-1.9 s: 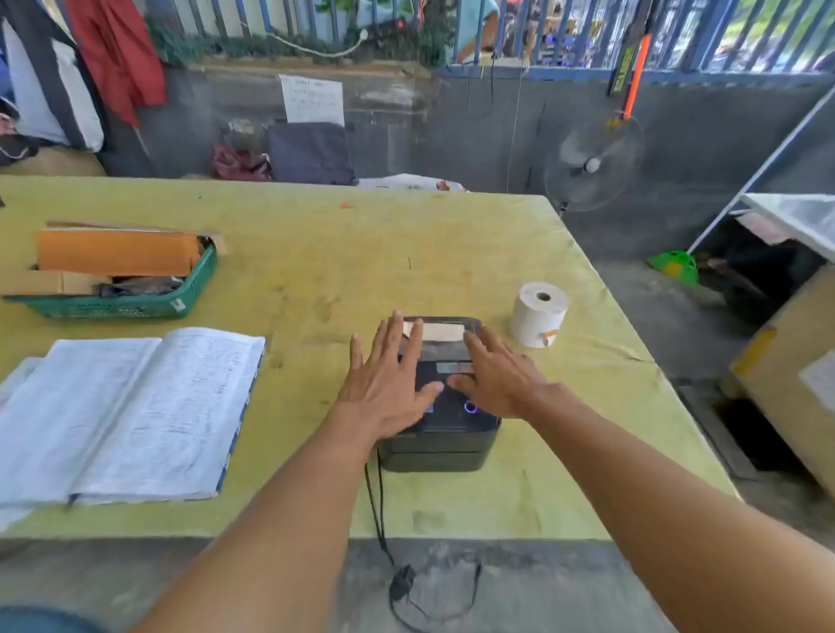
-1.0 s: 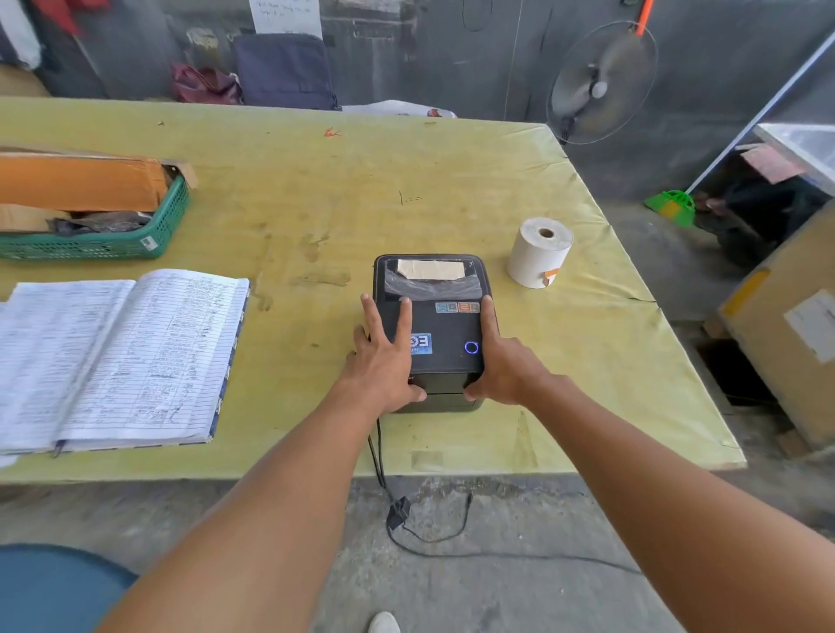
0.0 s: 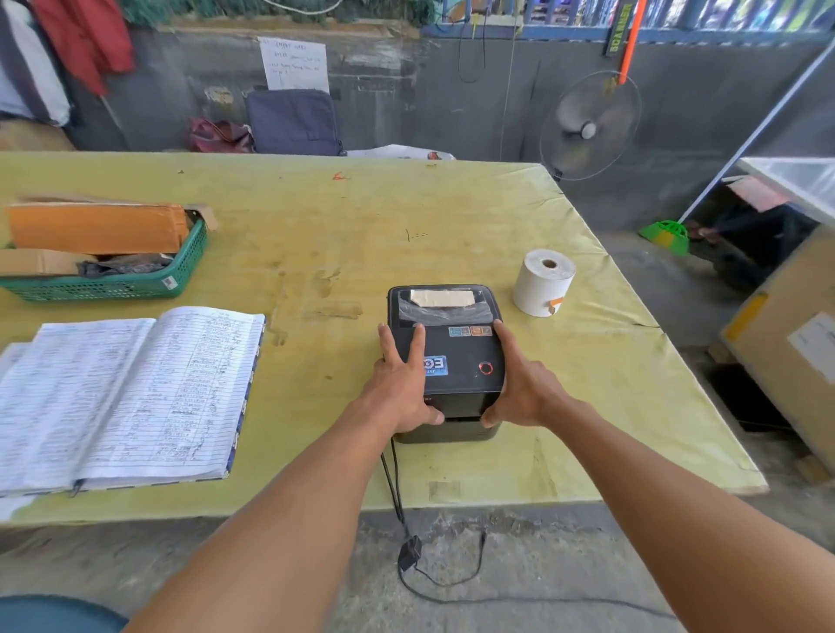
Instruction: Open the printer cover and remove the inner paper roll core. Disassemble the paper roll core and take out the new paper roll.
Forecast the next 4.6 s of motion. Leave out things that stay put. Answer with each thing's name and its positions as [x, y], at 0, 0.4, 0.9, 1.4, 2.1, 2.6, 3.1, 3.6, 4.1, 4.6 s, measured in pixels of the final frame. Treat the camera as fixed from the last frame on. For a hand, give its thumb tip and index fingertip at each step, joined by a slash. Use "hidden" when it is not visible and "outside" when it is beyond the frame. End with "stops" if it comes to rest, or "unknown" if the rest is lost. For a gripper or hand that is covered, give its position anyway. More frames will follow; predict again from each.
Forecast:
black label printer cover: [445, 342] [454, 295] [443, 239] stops
brown cardboard core tube: hidden [442, 335] [442, 335] [442, 335] [442, 335] [442, 335] [442, 335] [456, 299] [544, 366] [599, 396]
black plastic end plate: hidden hidden hidden hidden hidden hidden [475, 327] [492, 300] [591, 372] [689, 436]
black plastic end plate: hidden hidden hidden hidden hidden hidden [408, 331] [416, 305] [495, 353] [556, 394]
left hand: [439, 416]/[416, 321] [447, 303]/[392, 260] [413, 206]/[389, 240] [414, 199]/[395, 239] [419, 260]/[393, 270] [409, 345]/[404, 316] [416, 345]/[411, 330] [432, 280]/[429, 297] [521, 346]/[516, 353] [578, 383]/[576, 392]
right hand: [480, 422]/[495, 320] [478, 312]/[498, 281] [468, 207]/[485, 231] [468, 200]/[486, 228] [476, 240]/[499, 264] [480, 340]/[485, 313] [472, 346]/[473, 323] [486, 303]/[486, 311] [582, 370]/[573, 379] [665, 434]/[692, 452]

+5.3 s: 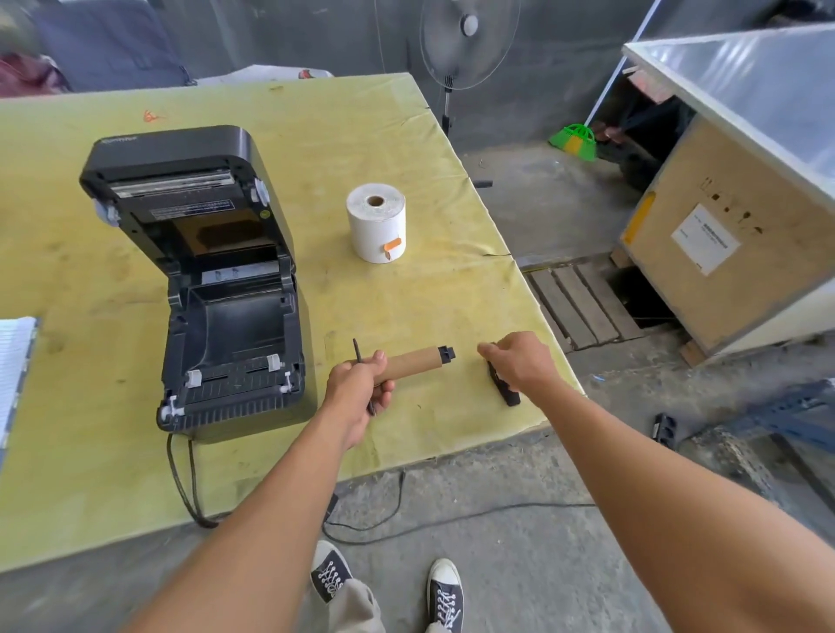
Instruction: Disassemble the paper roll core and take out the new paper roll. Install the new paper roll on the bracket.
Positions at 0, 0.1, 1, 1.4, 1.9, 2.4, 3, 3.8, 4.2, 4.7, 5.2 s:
brown cardboard core tube: [406, 364] [407, 358] [392, 352] [380, 349] [406, 337] [448, 312] [417, 376] stops
black plastic spindle rod: [442, 355] [443, 348] [476, 386] stops
black plastic end plate: [364, 376] [365, 372] [353, 366] [340, 365] [368, 351] [342, 322] [375, 383] [384, 383] stops
small orange tape strip: [390, 245] [390, 245] [390, 245] [390, 245] [390, 245] [390, 245] [390, 245] [390, 245] [390, 245] [390, 245] [390, 227]
left hand: [386, 357]/[387, 365] [388, 352]/[388, 361] [368, 348]/[372, 356] [355, 346]/[359, 354] [382, 331]/[389, 342] [353, 311]/[363, 311] [381, 383]/[374, 377] [382, 391]/[367, 380] [356, 326]/[362, 317] [367, 209]/[370, 191] [405, 226]/[377, 224]
right hand: [480, 344]/[498, 360] [459, 329]/[466, 354] [462, 338]/[467, 343] [450, 332]/[455, 337] [414, 321]/[420, 335] [429, 295]/[443, 293] [394, 369]/[418, 361] [394, 360]/[422, 347] [422, 309]/[437, 305] [432, 236]/[425, 231] [417, 246]/[416, 251]

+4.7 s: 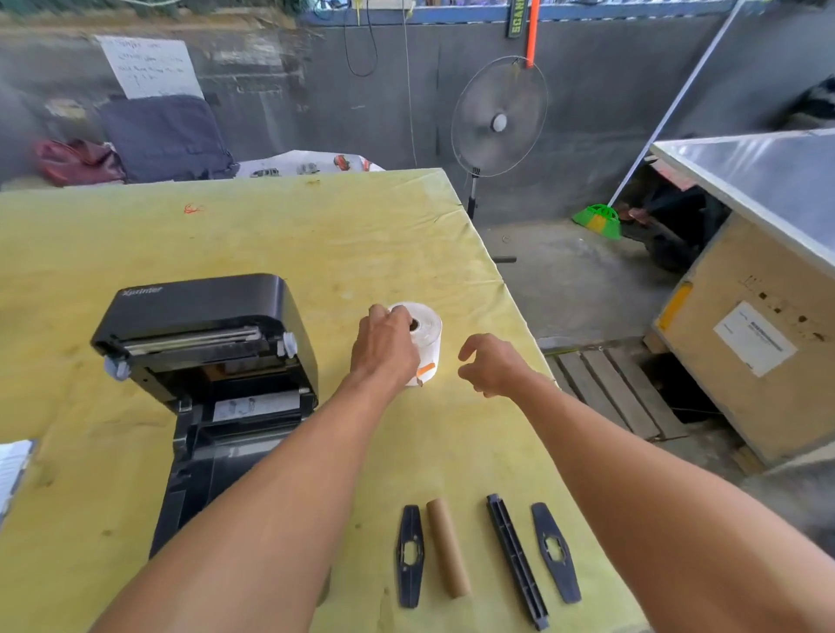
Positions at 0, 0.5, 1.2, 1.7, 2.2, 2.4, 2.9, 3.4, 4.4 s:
white paper roll: [414, 343] [411, 346] [424, 354] [422, 393] [419, 483] [416, 464] [406, 414] [392, 396] [382, 407]
small orange tape strip: [425, 369] [426, 353] [426, 327] [429, 373] [422, 470] [418, 455] [463, 371] [460, 409] [461, 425]
left hand: [401, 342]/[405, 319] [440, 350]/[408, 343] [399, 319]/[411, 335] [387, 361]/[402, 382] [372, 460]/[391, 487] [371, 438]/[393, 457] [373, 386]/[387, 406] [360, 371]/[374, 384] [331, 380]/[352, 397]
right hand: [471, 369]/[462, 358] [450, 367]/[449, 371] [446, 311]/[448, 316] [423, 370]/[424, 347] [451, 431]/[438, 433] [420, 480]/[407, 451] [457, 371]/[460, 375] [474, 418]/[461, 423] [436, 479]/[457, 463]

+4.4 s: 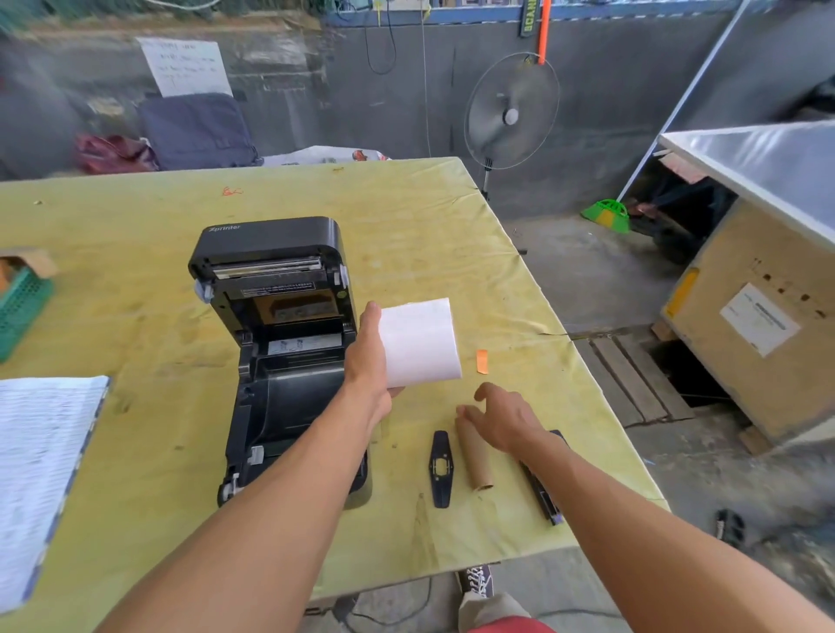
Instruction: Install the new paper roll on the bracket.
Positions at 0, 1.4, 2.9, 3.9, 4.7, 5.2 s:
black plastic spindle rod: [540, 489] [497, 294] [491, 340] [510, 336] [485, 323] [472, 364]
black plastic end plate: [558, 440] [558, 440] [570, 469] [519, 335] [495, 324] [479, 366]
white paper roll: [416, 342] [412, 321] [448, 346] [469, 341] [439, 335] [422, 375]
left hand: [378, 307]/[394, 325] [374, 292]/[384, 311] [417, 316]/[417, 340] [445, 311]/[440, 336] [408, 306]/[415, 322] [385, 348]/[396, 357]
right hand: [463, 405]/[480, 397] [528, 277]/[554, 276] [537, 420]/[559, 420] [520, 321]/[513, 308] [493, 314]/[487, 306] [484, 361]/[478, 350]

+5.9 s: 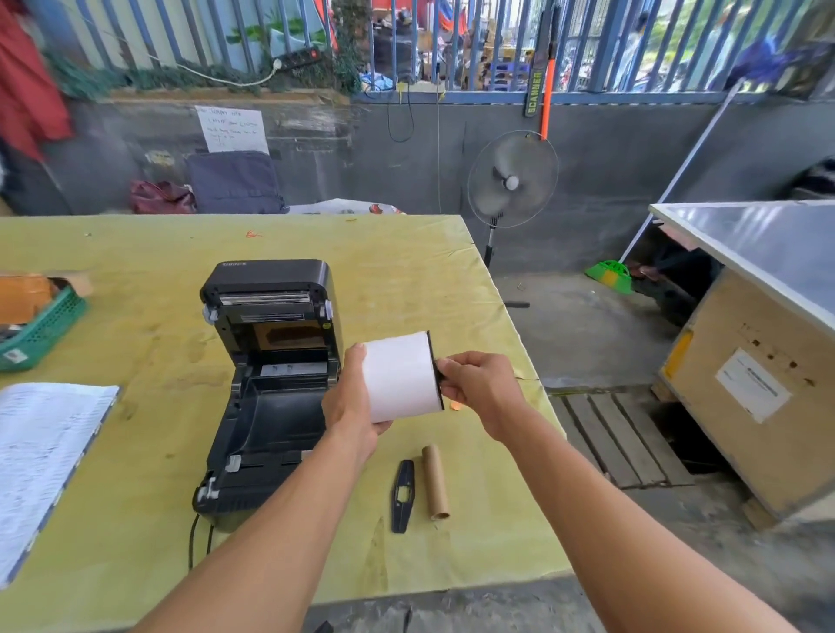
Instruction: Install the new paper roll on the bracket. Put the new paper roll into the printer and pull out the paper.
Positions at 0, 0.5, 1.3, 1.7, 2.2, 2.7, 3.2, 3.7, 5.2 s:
black plastic spindle rod: hidden hidden [428, 328] [431, 359] [436, 388] [413, 363] hidden hidden hidden
black plastic end plate: [434, 371] [485, 384] [509, 353] [520, 338] [523, 363] [500, 338] [488, 312] hidden hidden
black plastic end plate: [403, 495] [403, 495] [403, 495] [405, 495] [403, 490] [397, 359] [401, 339] [405, 345] [235, 368]
white paper roll: [398, 377] [449, 378] [472, 337] [476, 363] [482, 390] [458, 366] [448, 341] [446, 345] [273, 374]
left hand: [368, 347]/[372, 367] [415, 347]/[422, 374] [407, 307]/[421, 334] [410, 476]/[393, 461] [410, 503]/[388, 487] [401, 371]/[410, 357] [398, 348]/[412, 319] [401, 347]/[404, 332] [254, 357]/[254, 361]
right hand: [441, 365]/[440, 373] [474, 336]/[470, 368] [490, 306]/[490, 328] [494, 335]/[491, 357] [496, 362]/[498, 381] [474, 336]/[478, 361] [463, 311]/[466, 334] [461, 315]/[461, 337] [282, 355]/[314, 369]

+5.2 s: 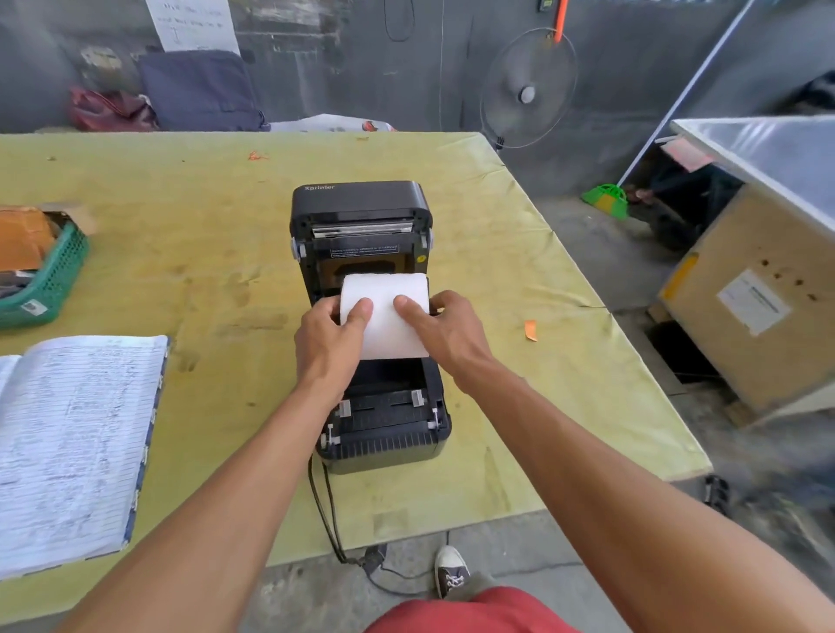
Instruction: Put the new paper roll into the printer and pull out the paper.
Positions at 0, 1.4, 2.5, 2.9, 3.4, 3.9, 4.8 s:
white paper roll: [385, 315] [375, 336] [376, 337] [376, 347] stops
left hand: [364, 297]/[356, 302] [356, 331]/[345, 326] [357, 337]/[349, 362] [357, 349]/[338, 345] [361, 346]/[337, 308] [365, 369]/[352, 308] [343, 382]/[353, 353]
right hand: [400, 293]/[425, 307] [380, 348]/[411, 319] [387, 349]/[402, 318] [384, 359]/[403, 327] [385, 347]/[392, 299] [390, 372]/[391, 317] [411, 370]/[414, 366]

